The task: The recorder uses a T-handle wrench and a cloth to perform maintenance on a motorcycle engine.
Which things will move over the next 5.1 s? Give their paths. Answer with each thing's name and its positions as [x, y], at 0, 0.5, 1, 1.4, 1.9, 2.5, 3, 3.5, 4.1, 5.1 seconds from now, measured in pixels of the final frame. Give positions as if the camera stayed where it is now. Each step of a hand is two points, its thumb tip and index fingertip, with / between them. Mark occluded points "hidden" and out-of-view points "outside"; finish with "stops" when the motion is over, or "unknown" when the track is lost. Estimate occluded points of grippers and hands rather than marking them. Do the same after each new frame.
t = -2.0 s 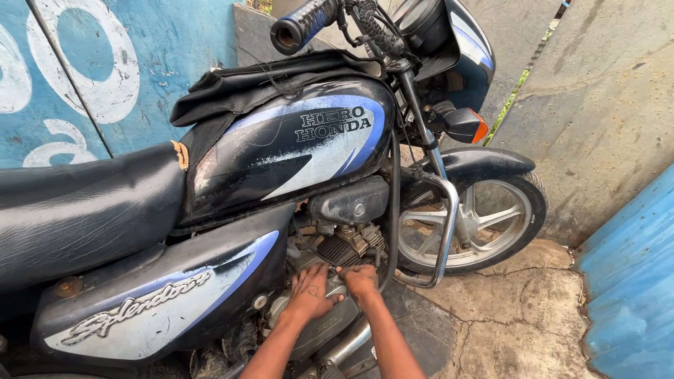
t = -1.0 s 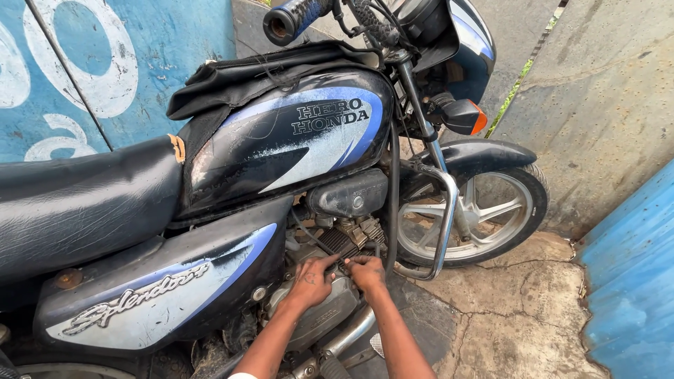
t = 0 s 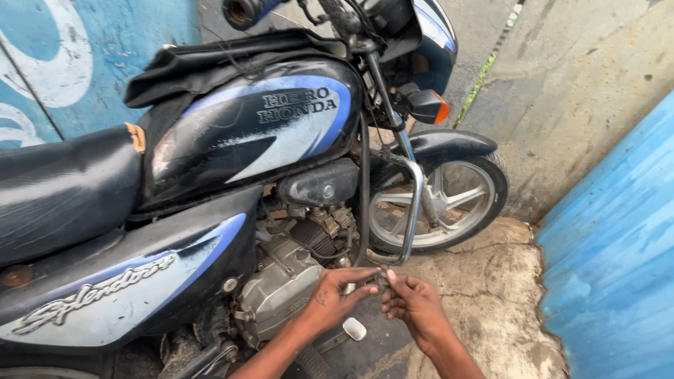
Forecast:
long thin metal bolt: [377, 277] [359, 279] [363, 280] [375, 285] [360, 290] [354, 289] [354, 294] [351, 295] [376, 264] [359, 265]
left hand: [376, 291]/[378, 270] [360, 280]/[359, 255] [362, 275]/[362, 252] [357, 266]/[366, 258] [353, 263]/[363, 267] [353, 265]/[363, 269] [355, 267]/[359, 265] [355, 265]/[352, 265] [362, 271]/[368, 261] [347, 263]/[353, 263]
right hand: [392, 275]/[388, 287] [368, 271]/[366, 270] [379, 259]/[367, 266] [380, 255]/[370, 272] [372, 268]/[366, 284] [363, 290]/[360, 306] [357, 296]/[353, 307] [354, 299]/[349, 308] [365, 270]/[362, 268] [373, 284]/[373, 274]

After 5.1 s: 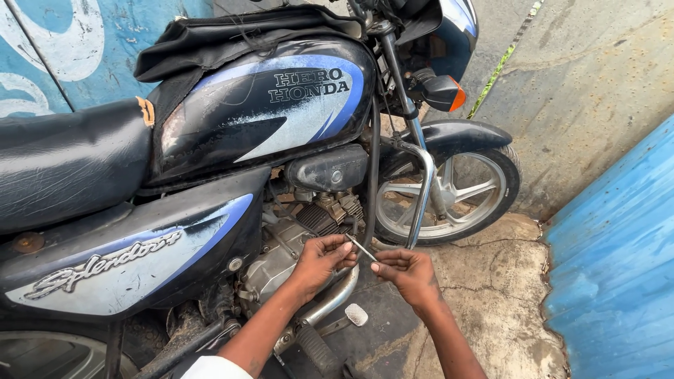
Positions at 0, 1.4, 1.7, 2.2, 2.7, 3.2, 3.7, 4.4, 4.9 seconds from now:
left hand: [350, 245]/[356, 245] [351, 249]/[356, 241] [355, 252]/[358, 242] [350, 248]/[355, 241] [344, 239]/[350, 233] [346, 242]/[348, 232] [340, 236]/[348, 238] [338, 234]/[347, 234] [334, 232]/[345, 235]
right hand: [375, 267]/[376, 257] [357, 280]/[371, 271] [365, 270]/[364, 269] [362, 276]/[380, 273] [372, 259]/[358, 274] [364, 271]/[362, 271] [367, 262]/[366, 265] [374, 256]/[369, 263] [369, 261]/[369, 252]

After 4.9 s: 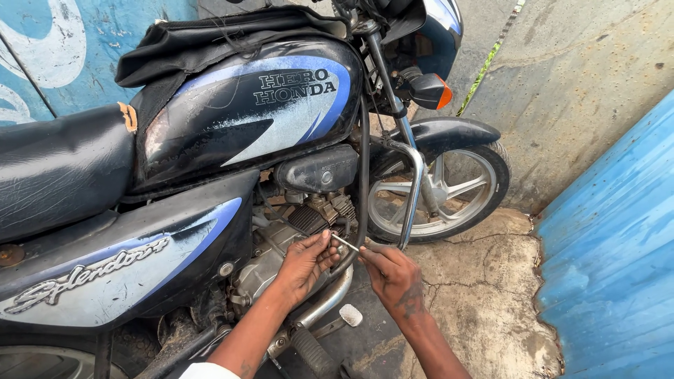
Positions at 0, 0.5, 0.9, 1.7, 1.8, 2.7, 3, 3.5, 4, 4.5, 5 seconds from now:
long thin metal bolt: [347, 243] [345, 246] [347, 245] [335, 254] [335, 255] [342, 258] [346, 262] [344, 262] stops
left hand: [326, 233]/[337, 236] [327, 233]/[337, 237] [325, 232]/[335, 235] [314, 249]/[324, 247] [314, 250]/[323, 249] [320, 255]/[330, 250] [328, 261]/[335, 257] [325, 258]/[333, 254] [328, 260]/[335, 252] [328, 260]/[335, 250] [328, 255]/[332, 249]
right hand: [361, 261]/[361, 253] [363, 256]/[354, 273] [360, 259]/[364, 249] [356, 257]/[353, 254] [351, 265]/[350, 257] [364, 263]/[359, 265] [369, 270]/[364, 270] [358, 279]/[361, 277] [366, 269]/[354, 290] [366, 277]/[357, 292] [359, 278]/[350, 293]

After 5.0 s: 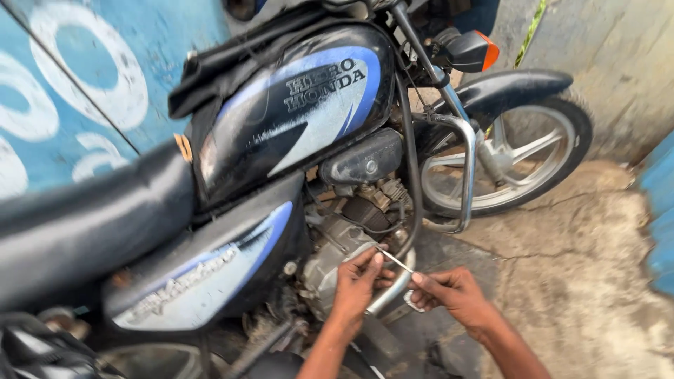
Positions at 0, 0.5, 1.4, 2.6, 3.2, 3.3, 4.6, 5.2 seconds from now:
long thin metal bolt: [396, 260] [402, 262] [403, 264] [410, 264] [403, 259] stops
right hand: [419, 276]/[412, 291] [423, 279]/[420, 293] [428, 271]/[421, 288] [422, 283]/[428, 275] [432, 262]/[423, 279] [431, 265]/[424, 279] [431, 262]/[418, 283] [423, 276]/[423, 261]

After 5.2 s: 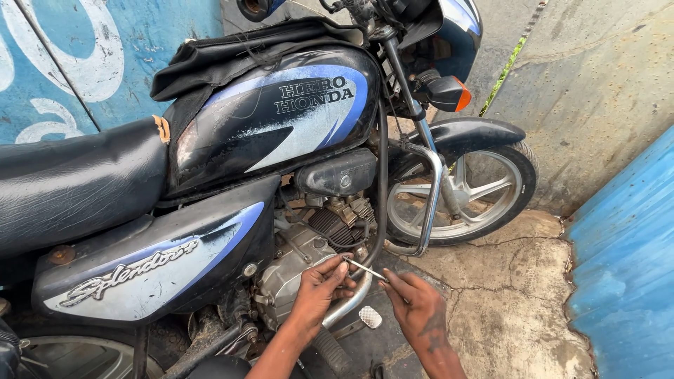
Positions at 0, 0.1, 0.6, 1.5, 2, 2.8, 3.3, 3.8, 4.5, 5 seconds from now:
long thin metal bolt: [366, 270] [365, 268] [365, 271] [363, 272] [362, 272] [363, 275] [368, 280] [372, 283] [377, 289] [368, 285]
left hand: [346, 265]/[353, 257] [344, 263]/[352, 256] [347, 265]/[354, 257] [343, 265]/[350, 257] [345, 266]/[351, 258] [346, 268]/[351, 257] [354, 273]/[356, 262] [356, 276]/[358, 263] stops
right hand: [382, 288]/[383, 274] [384, 287]/[384, 268] [390, 277]/[377, 296] [377, 290]/[383, 276] [384, 285]/[377, 288] [373, 298]/[378, 279] [377, 298]/[379, 289] [383, 299]/[394, 295] [372, 310]/[387, 303] [369, 297]/[369, 302]

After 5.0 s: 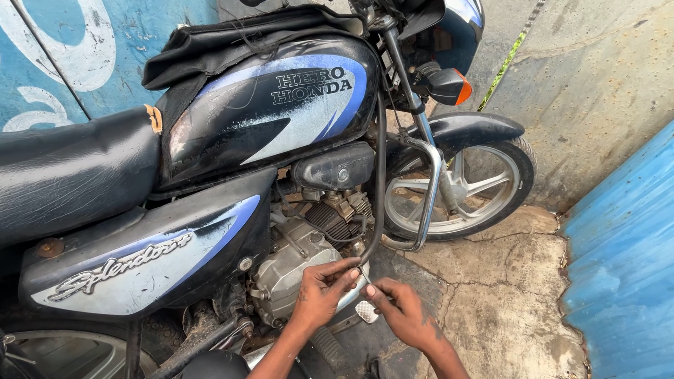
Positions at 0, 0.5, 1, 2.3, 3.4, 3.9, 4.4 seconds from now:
long thin metal bolt: [366, 279] [370, 282] [368, 279] [363, 276] [385, 255] [389, 261] [360, 275]
left hand: [357, 274]/[358, 261] [362, 278]/[362, 268] [356, 273]/[359, 262] [353, 269]/[354, 258] [365, 278]/[368, 284] [376, 352]/[375, 339] [365, 289]/[364, 276]
right hand: [367, 291]/[367, 296] [365, 297]/[373, 295] [364, 296]/[381, 296] [370, 289]/[361, 294] [386, 274]/[381, 275] [389, 279]/[389, 278] [368, 287]/[364, 282]

